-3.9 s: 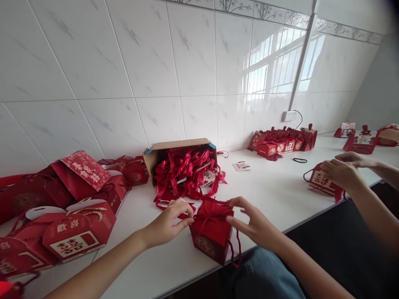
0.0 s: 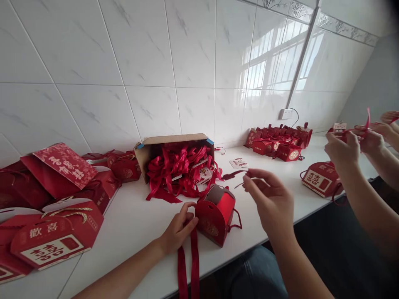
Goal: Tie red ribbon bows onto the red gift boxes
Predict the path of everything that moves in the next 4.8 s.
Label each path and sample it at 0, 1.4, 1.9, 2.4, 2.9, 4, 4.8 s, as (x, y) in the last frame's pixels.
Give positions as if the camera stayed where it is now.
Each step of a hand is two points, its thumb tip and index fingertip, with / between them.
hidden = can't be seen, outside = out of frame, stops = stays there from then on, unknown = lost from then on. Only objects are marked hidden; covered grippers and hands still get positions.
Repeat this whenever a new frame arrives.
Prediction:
red gift box with red cord handles: hidden (222, 211) (223, 216) (214, 214) (211, 217) stops
red satin ribbon: hidden (298, 284) outside (247, 189) (242, 202) (233, 204) (244, 188)
right hand: (242, 177)/(244, 171) outside unknown

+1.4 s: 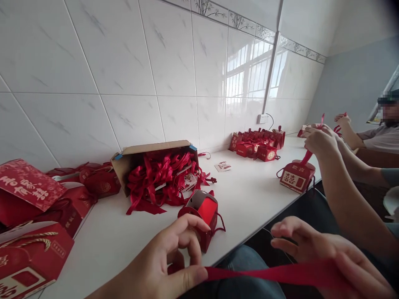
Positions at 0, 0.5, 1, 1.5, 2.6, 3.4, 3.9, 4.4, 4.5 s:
red gift box with red cord handles: (199, 218) (205, 222) (196, 222) (193, 225) (194, 227) (192, 225) (195, 227) (196, 230) (196, 230)
red satin ribbon: (262, 275) (348, 224) (223, 193) (220, 207) (214, 209) (214, 193) (194, 202) (187, 206) (187, 206)
left hand: (204, 262)/(206, 232) (200, 209)/(196, 183) (180, 222)/(200, 204) (185, 218)/(202, 202) (202, 204)/(204, 208) (185, 209)/(181, 210) (179, 200)/(183, 206) (182, 205)/(187, 201) (184, 204)/(188, 202)
right hand: (344, 251)/(342, 285) outside/(356, 162) (233, 192)/(230, 203) (226, 194)/(225, 212) (216, 198)/(218, 216) (239, 166)/(233, 169) (196, 198)/(194, 207) (192, 206)/(190, 214) (191, 206)/(189, 213)

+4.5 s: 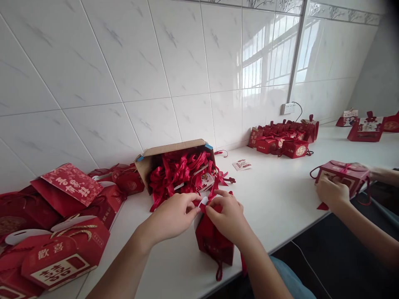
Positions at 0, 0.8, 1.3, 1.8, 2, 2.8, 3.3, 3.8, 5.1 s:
red gift box with red cord handles: (215, 235) (216, 233) (216, 233) (216, 234) (216, 234) (212, 242) (215, 244) (214, 241) (205, 240)
red satin ribbon: (204, 208) (215, 207) (215, 208) (220, 211) (220, 212) (212, 213) (214, 213) (215, 212) (212, 190)
left hand: (201, 207)/(205, 204) (177, 190)/(177, 190) (201, 207)/(188, 215) (189, 192)/(179, 203) (185, 182)/(193, 186) (195, 175)/(197, 166) (196, 179)/(199, 162) (195, 174)/(195, 153) (211, 184)/(211, 181)
right hand: (208, 208)/(206, 215) (238, 220)/(243, 222) (243, 211)/(252, 222) (279, 193)/(276, 209) (283, 187)/(270, 190) (238, 178)/(236, 163) (239, 172)/(237, 154) (238, 176)/(232, 162) (228, 195)/(216, 199)

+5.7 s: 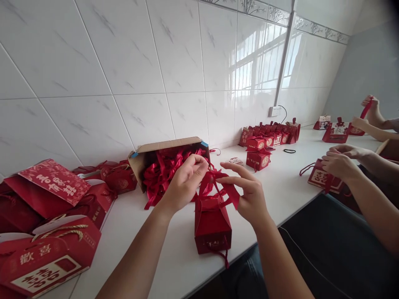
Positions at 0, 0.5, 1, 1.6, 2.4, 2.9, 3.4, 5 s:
red gift box with red cord handles: (212, 224) (216, 223) (216, 223) (212, 221) (211, 223) (203, 226) (208, 226) (208, 224)
red satin ribbon: (214, 179) (217, 190) (214, 209) (209, 210) (209, 209) (200, 205) (207, 204) (207, 208)
left hand: (208, 164)/(210, 168) (189, 176)/(187, 166) (183, 207)/(184, 205) (206, 210)/(192, 206) (197, 220)/(199, 230) (200, 209)/(209, 207) (206, 210)/(212, 213) (194, 211)/(194, 206)
right hand: (227, 184)/(216, 183) (245, 188)/(244, 195) (270, 203)/(255, 202) (221, 209)/(232, 217) (230, 197)/(227, 200) (202, 209)/(204, 214) (214, 214)/(215, 217) (217, 249)/(204, 193)

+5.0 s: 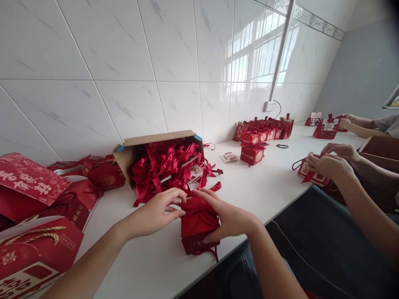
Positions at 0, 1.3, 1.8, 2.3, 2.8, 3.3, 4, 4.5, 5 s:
red gift box with red cord handles: (199, 225) (287, 155) stops
red gift box with gold rope handles: (31, 257) hidden hidden (100, 229) (190, 195) (196, 205) (203, 210) (198, 211) (205, 202)
red satin ribbon: (198, 208) (290, 146) stops

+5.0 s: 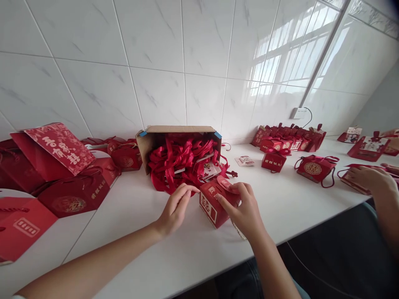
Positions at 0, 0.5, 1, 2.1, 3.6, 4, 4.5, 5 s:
red gift box with gold rope handles: (219, 201) (214, 207) (208, 214) (203, 229) (194, 239) (192, 242) stops
red satin ribbon: (193, 192) (194, 197) (192, 199) (190, 200) (198, 210) stops
left hand: (189, 192)/(197, 193) (200, 193)/(194, 191) (192, 191)/(190, 185) (198, 198)/(200, 197) (200, 205)/(197, 215) (198, 205)/(194, 218) (196, 206)/(193, 221) (196, 206)/(192, 220)
right hand: (220, 195)/(227, 191) (221, 197)/(215, 186) (209, 205)/(203, 192) (206, 200)/(204, 209) (208, 209)/(209, 207) (207, 211)/(207, 206) stops

